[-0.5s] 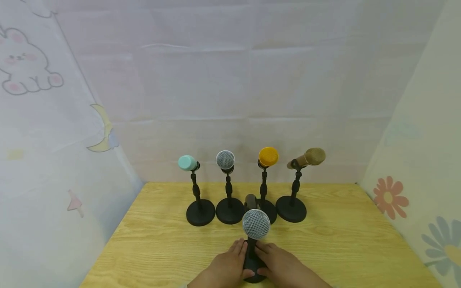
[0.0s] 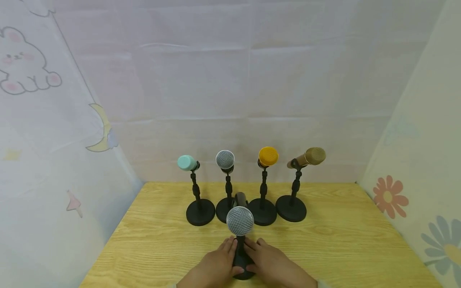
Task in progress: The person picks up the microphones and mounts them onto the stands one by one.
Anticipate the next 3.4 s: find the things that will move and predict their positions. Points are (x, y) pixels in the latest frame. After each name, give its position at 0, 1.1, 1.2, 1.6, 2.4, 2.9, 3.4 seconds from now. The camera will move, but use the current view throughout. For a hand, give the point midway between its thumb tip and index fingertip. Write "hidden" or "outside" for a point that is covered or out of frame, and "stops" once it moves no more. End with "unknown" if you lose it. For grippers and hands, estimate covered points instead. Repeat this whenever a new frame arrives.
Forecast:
black microphone with silver mesh head on a stand: (241, 234) (215, 231) (212, 231) (201, 231) (186, 226) (174, 221) (168, 213)
left hand: (246, 258) (222, 256) (220, 256) (210, 255) (195, 253) (185, 247) (179, 239)
right hand: (248, 260) (225, 256) (222, 257) (213, 256) (198, 253) (187, 247) (180, 239)

